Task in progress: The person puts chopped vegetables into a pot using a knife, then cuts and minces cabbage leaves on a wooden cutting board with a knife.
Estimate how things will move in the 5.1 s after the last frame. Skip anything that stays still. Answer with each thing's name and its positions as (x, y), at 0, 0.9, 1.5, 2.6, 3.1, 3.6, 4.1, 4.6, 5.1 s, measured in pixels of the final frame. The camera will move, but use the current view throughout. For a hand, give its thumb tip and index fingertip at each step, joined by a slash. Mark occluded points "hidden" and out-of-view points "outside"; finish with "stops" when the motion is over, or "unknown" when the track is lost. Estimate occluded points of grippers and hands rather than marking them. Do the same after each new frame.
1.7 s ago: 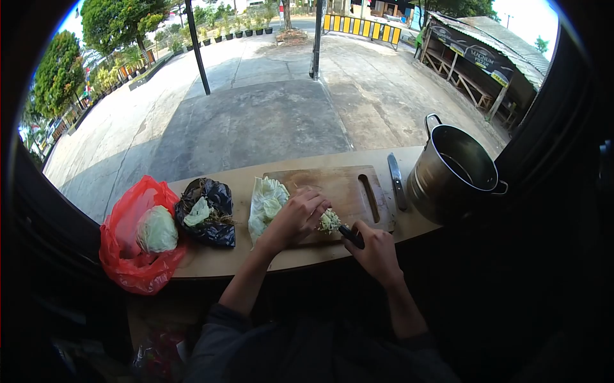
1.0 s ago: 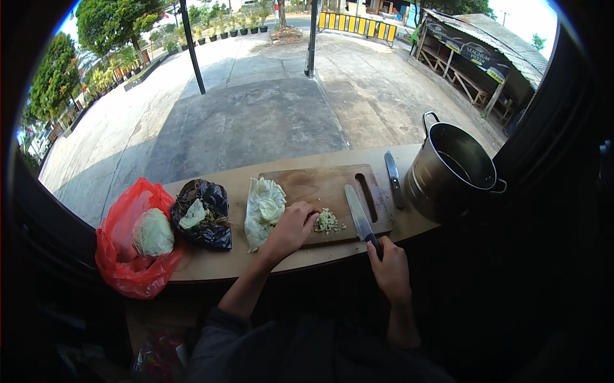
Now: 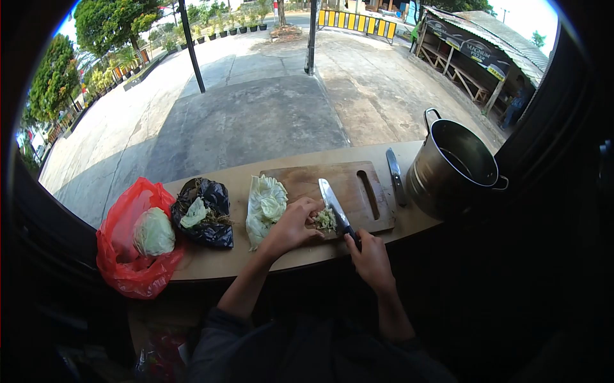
large black-handled kitchen knife: (338, 213) (358, 186) (488, 140) (489, 138) (488, 139) (485, 139) (483, 135) (403, 160) (340, 201)
pile of finely chopped cabbage: (325, 220) (354, 190) (486, 147) hidden hidden hidden hidden hidden hidden
left hand: (324, 237)/(325, 206) (350, 191)/(351, 176) (481, 140)/(479, 134) (482, 157)/(485, 152) (482, 138)/(485, 132) (467, 140)/(470, 137) (459, 142)/(464, 138) (349, 154)/(355, 150) (263, 215)/(257, 205)
right hand: (347, 235)/(355, 245) (368, 207)/(367, 223) (494, 158)/(496, 169) (495, 156)/(495, 166) (493, 157)/(494, 167) (492, 156)/(492, 165) (490, 154)/(490, 161) (422, 188)/(424, 190) (367, 208)/(370, 201)

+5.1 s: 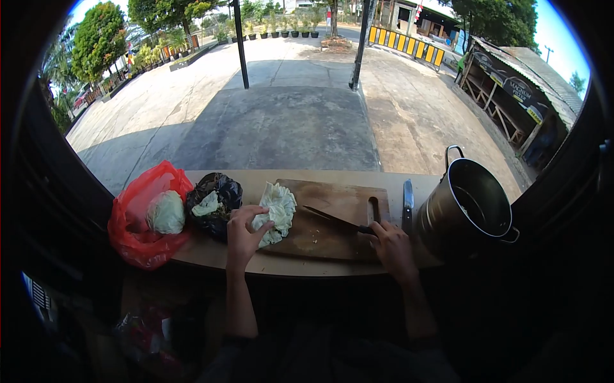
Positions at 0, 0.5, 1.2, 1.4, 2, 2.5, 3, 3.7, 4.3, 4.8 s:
small piece of cabbage leaf: hidden (265, 217) (320, 231) (320, 231) (325, 231) stops
left hand: (267, 220)/(263, 210) (276, 219)/(273, 209) (321, 232)/(324, 224) (325, 235)/(326, 222) (328, 239)/(331, 226) (326, 238)/(330, 227) (325, 239)/(330, 226) (325, 239)/(331, 225) (327, 233)/(328, 226) (328, 239)/(329, 229)
right hand: (369, 236)/(373, 230) (368, 245)/(373, 243) (362, 258)/(368, 255) (354, 261)/(362, 258) (342, 243)/(353, 244) (337, 243)/(346, 242) (340, 241)/(351, 240) (338, 241)/(349, 237) (342, 242)/(354, 246) (341, 246)/(351, 250)

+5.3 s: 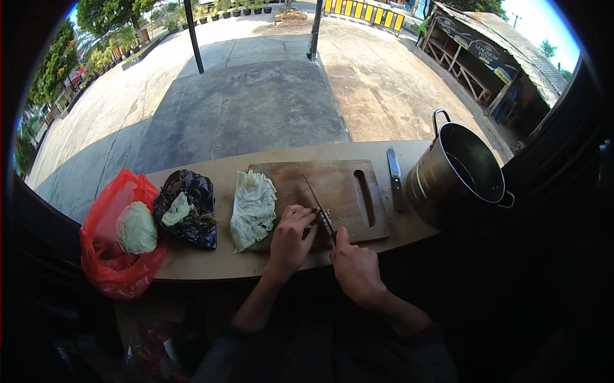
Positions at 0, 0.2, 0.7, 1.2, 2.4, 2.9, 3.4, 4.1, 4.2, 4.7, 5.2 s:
small piece of cabbage leaf: (319, 215) (320, 214) (319, 215) (318, 215) (306, 220) (320, 226) (318, 220) (320, 218) (320, 217) (319, 219) (314, 224)
left hand: (315, 227)/(316, 211) (315, 227)/(317, 211) (317, 226)/(318, 209) (314, 224)/(314, 211) (310, 223)/(302, 213) (321, 244)/(321, 234) (316, 232)/(318, 219) (314, 232)/(312, 224) stops
right hand: (334, 247)/(343, 244) (328, 236)/(336, 231) (330, 240)/(340, 236) (330, 239)/(338, 236) (338, 246)/(348, 246) (334, 238)/(344, 236) (336, 231)/(348, 234) (334, 248)/(344, 246) (329, 240)/(338, 238) (330, 244)/(341, 241) (332, 232)/(342, 229)

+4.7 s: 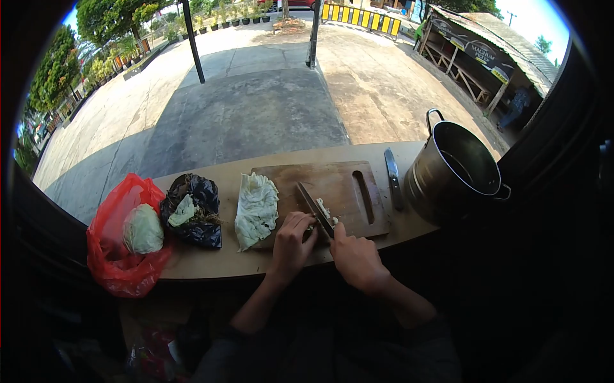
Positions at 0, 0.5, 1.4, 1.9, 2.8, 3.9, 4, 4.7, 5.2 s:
large black-handled kitchen knife: (319, 213) (319, 209) (306, 204) (306, 207) (311, 219) (299, 208) (305, 209) (304, 211) (301, 213)
left hand: (315, 230)/(313, 220) (312, 229)/(309, 219) (309, 235)/(309, 221) (308, 231)/(308, 221) (307, 236)/(306, 227) (307, 236)/(305, 227) (306, 237)/(303, 228) (305, 238)/(303, 230) (302, 235)/(298, 228)
right hand: (331, 240)/(341, 237) (332, 228)/(342, 226) (318, 234)/(328, 231) (320, 237)/(328, 235) (320, 245)/(331, 241) (314, 236)/(323, 234) (320, 230)/(329, 227) (317, 230)/(327, 227) (313, 234)/(324, 230)

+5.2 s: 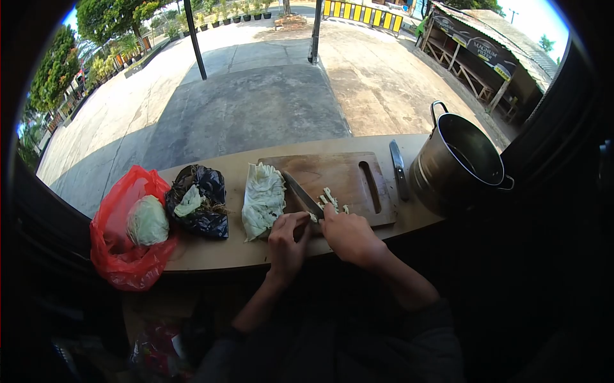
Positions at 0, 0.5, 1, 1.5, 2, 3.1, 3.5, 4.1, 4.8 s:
large black-handled kitchen knife: (309, 201) (307, 200) (308, 201) (299, 204) (336, 188) (368, 210) (367, 202) (359, 206) (351, 194)
small piece of cabbage leaf: (324, 205) (324, 206) (324, 205) (325, 208) (327, 209) (331, 211) (333, 214) (344, 210) (342, 213)
left hand: (310, 224)/(306, 217) (309, 222)/(304, 218) (307, 224)/(303, 217) (307, 224)/(300, 221) (311, 210)/(310, 206) (330, 194)/(329, 186) (343, 209)/(351, 207) (347, 215)/(348, 208) (347, 214)/(347, 200)
right hand: (322, 222)/(332, 219) (323, 221)/(332, 218) (323, 221)/(334, 220) (313, 231)/(321, 227) (344, 215)/(356, 211) (376, 240)/(382, 237) (374, 233)/(380, 231) (366, 231)/(374, 230) (360, 221)/(368, 217)

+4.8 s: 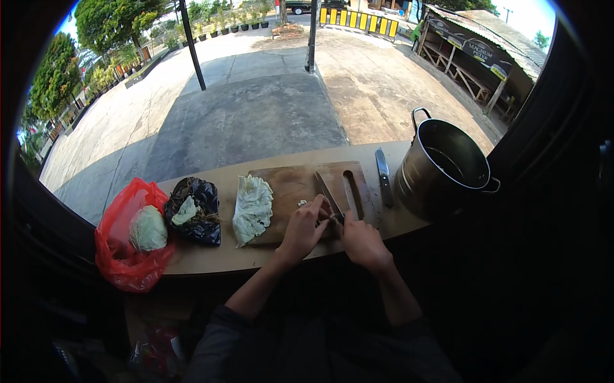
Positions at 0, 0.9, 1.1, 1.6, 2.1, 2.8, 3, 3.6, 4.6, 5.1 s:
left hand: (328, 222)/(328, 208) (327, 222)/(325, 213) (325, 223)/(322, 214) (321, 221)/(319, 213) (319, 220)/(317, 209) (321, 231)/(320, 224) (321, 227)/(320, 221) (311, 223)/(314, 209) (308, 229)/(311, 218) (313, 228)/(315, 218)
right hand: (341, 228)/(349, 224) (337, 227)/(347, 228) (331, 234)/(341, 234) (335, 226)/(345, 227) (327, 234)/(337, 235) (334, 229)/(344, 228) (332, 235)/(343, 233) (330, 232)/(339, 229) (331, 230)/(341, 229) (328, 233)/(336, 227)

